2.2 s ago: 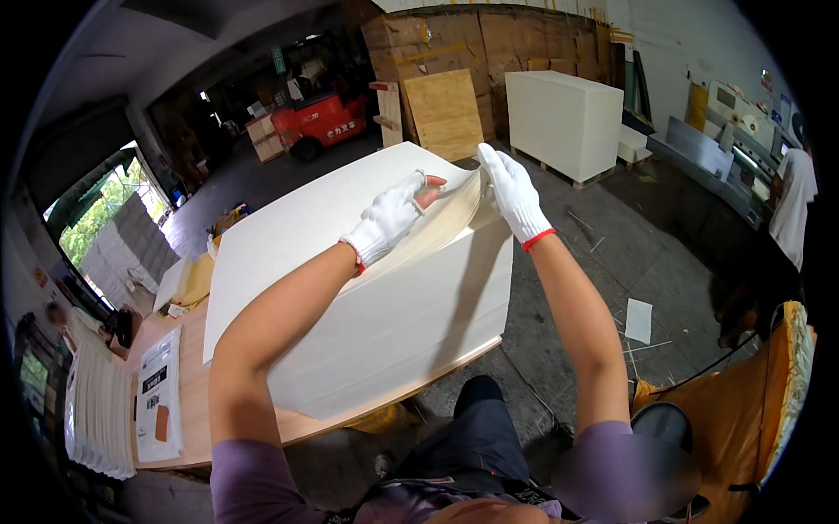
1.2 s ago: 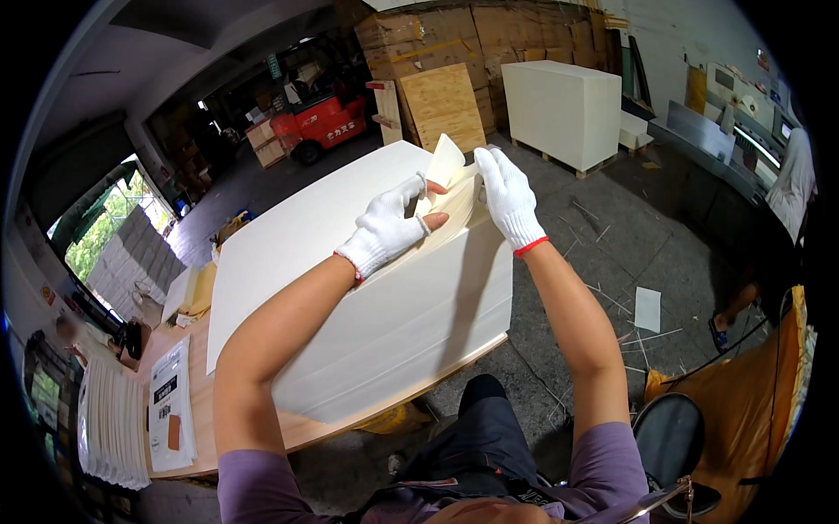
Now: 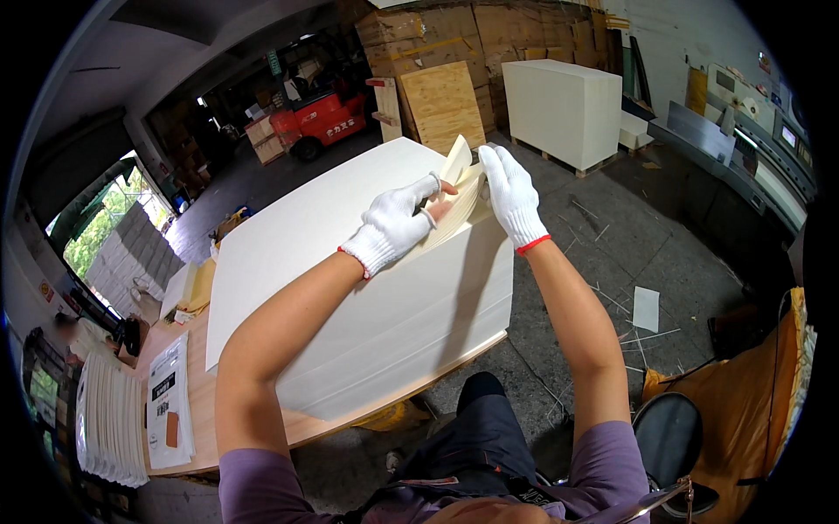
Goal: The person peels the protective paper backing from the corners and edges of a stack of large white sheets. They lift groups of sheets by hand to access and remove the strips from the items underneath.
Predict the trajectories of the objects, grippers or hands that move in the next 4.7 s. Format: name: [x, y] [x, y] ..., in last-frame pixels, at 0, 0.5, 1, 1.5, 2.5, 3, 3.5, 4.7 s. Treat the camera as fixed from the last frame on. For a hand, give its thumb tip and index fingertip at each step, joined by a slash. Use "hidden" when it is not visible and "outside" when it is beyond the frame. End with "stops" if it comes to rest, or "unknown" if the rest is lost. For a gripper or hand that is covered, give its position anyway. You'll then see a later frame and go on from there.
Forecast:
right hand: [487, 148]/[487, 169] [489, 147]/[487, 171] [485, 197]/[512, 204] [484, 154]/[490, 182] [489, 158]/[496, 187] [490, 159]/[497, 188] [488, 161]/[497, 190] [487, 161]/[487, 190]

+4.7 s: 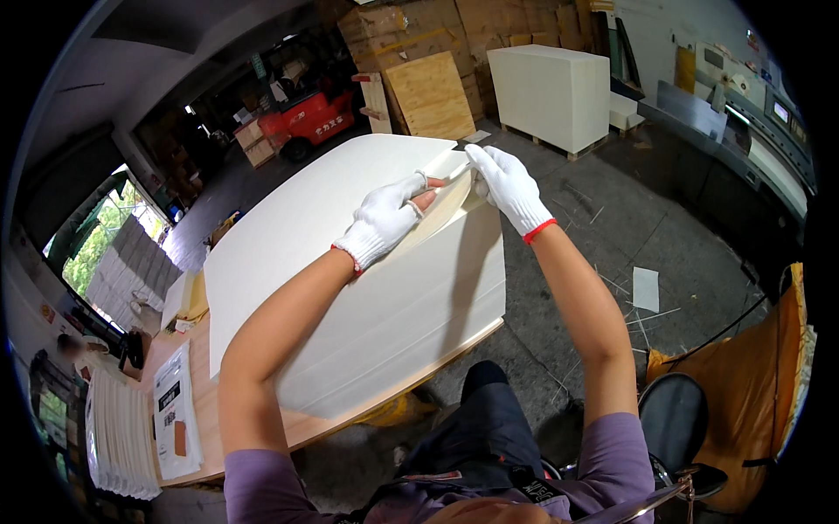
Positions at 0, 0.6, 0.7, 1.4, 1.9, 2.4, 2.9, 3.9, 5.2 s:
bunch of large white sheets: [321, 210] [317, 210] [321, 210] [321, 209] [320, 209] [323, 209] [288, 237] [334, 326] [272, 459]
left hand: [434, 204]/[433, 188] [432, 200]/[435, 180] [437, 209]/[438, 190] [432, 204]/[442, 191] [435, 205]/[447, 188] [438, 210]/[454, 184] [419, 332]/[430, 310] [264, 368]/[289, 362] [293, 521]/[291, 516]
right hand: [467, 148]/[470, 177] [471, 150]/[478, 180] [472, 150]/[481, 181] [472, 152]/[482, 182] [471, 153]/[483, 183] [481, 148]/[490, 165] [370, 212]/[365, 219] [554, 294]/[536, 283] [346, 459]/[342, 457]

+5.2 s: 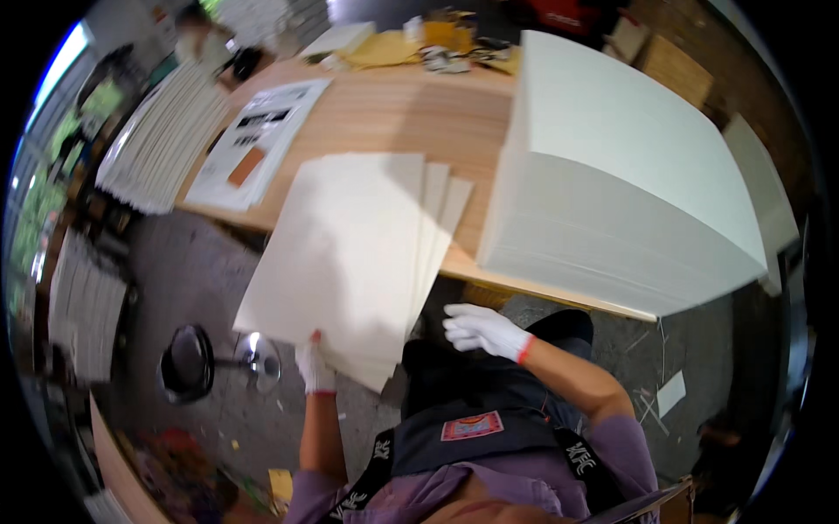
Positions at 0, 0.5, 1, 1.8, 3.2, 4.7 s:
bunch of large white sheets: [354, 255] [371, 181] [352, 188] [467, 201] stops
bunch of large white sheets: [629, 138] [629, 138] [629, 138] [629, 138] [629, 138] [647, 116]
left hand: [315, 332]/[313, 324] [342, 234]/[342, 234] [323, 231]/[335, 227] [564, 329]/[554, 314] [655, 393]/[665, 392] [736, 223]/[739, 198]
right hand: [453, 318]/[442, 309] [499, 345]/[487, 339] [497, 339]/[489, 331] [584, 369]/[576, 359] [740, 301]/[732, 289] [773, 220]/[755, 220]

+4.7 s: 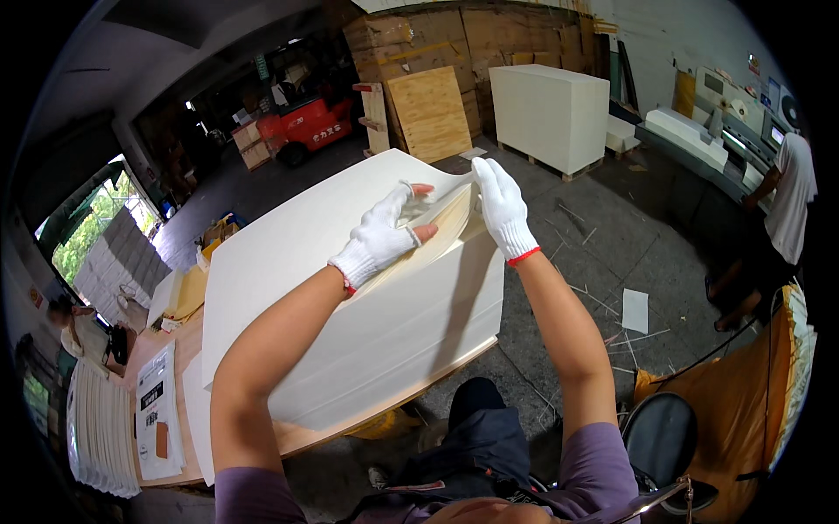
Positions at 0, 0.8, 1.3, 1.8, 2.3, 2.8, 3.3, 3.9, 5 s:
left hand: [432, 227]/[428, 195] [433, 219]/[433, 197] [439, 232]/[431, 212] [431, 220]/[435, 203] [435, 239]/[445, 207] [427, 226]/[433, 205] [435, 220]/[437, 201] [442, 229]/[438, 200] [440, 227]/[444, 209]
right hand: [480, 160]/[476, 178] [479, 162]/[478, 181] [480, 162]/[477, 182] [477, 163]/[477, 185] [477, 164]/[479, 183] [471, 213]/[495, 222] [464, 175]/[475, 184] [481, 167]/[478, 195] [480, 169]/[480, 195]

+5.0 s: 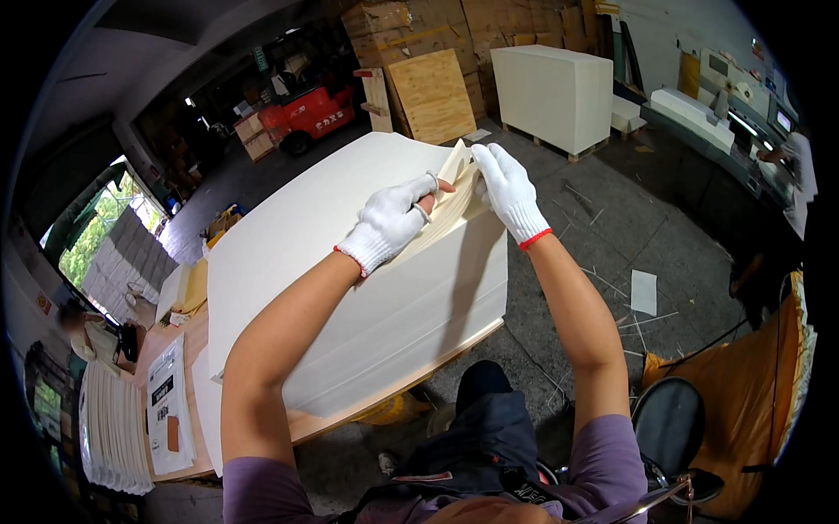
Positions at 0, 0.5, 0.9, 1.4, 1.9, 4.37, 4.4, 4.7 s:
left hand: [439, 208]/[443, 190] [438, 212]/[444, 189] [437, 209]/[448, 190] [442, 222]/[461, 186] [436, 201]/[432, 185] [451, 217]/[458, 194] [451, 216]/[458, 193] [444, 214]/[456, 178]
right hand: [478, 147]/[480, 174] [479, 148]/[480, 174] [475, 149]/[479, 176] [496, 149]/[497, 164] [475, 194]/[499, 195] [478, 155]/[480, 178] [478, 155]/[480, 178] [490, 151]/[500, 153]

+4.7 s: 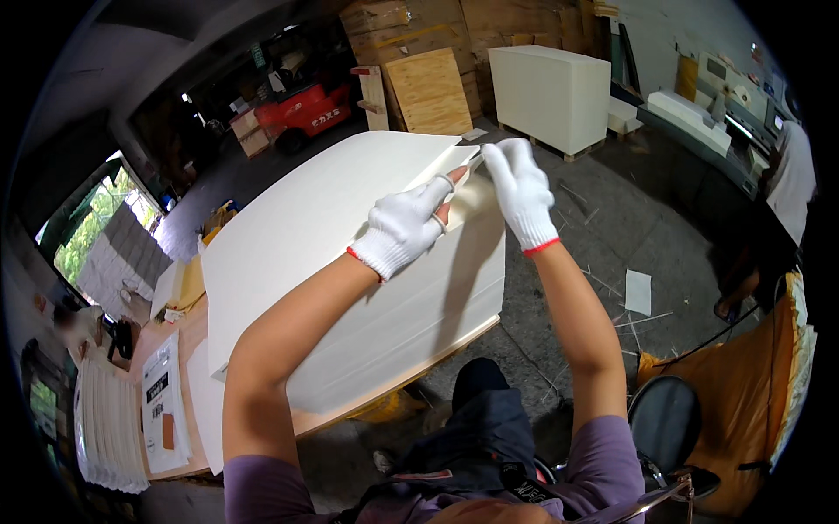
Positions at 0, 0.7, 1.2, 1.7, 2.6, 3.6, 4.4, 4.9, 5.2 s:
bunch of large white sheets: [320, 207] [295, 238] [329, 335] [228, 382] [234, 394] [205, 403] stops
bunch of large white sheets: hidden hidden hidden hidden [331, 232] [331, 232] [330, 209] stops
left hand: [446, 209]/[458, 174] [370, 348]/[359, 334] [242, 362]/[281, 348] [209, 461]/[209, 443] [257, 444]/[256, 441] [376, 234]/[382, 205] [436, 210]/[436, 183] [439, 204]/[434, 172] [443, 219]/[438, 196]
right hand: [492, 148]/[501, 150] [387, 223]/[384, 221] [565, 298]/[553, 291] [397, 298]/[361, 288] [277, 398]/[285, 394] [504, 178]/[514, 187] [473, 144]/[476, 175] [479, 151]/[481, 172] [480, 152]/[481, 170]

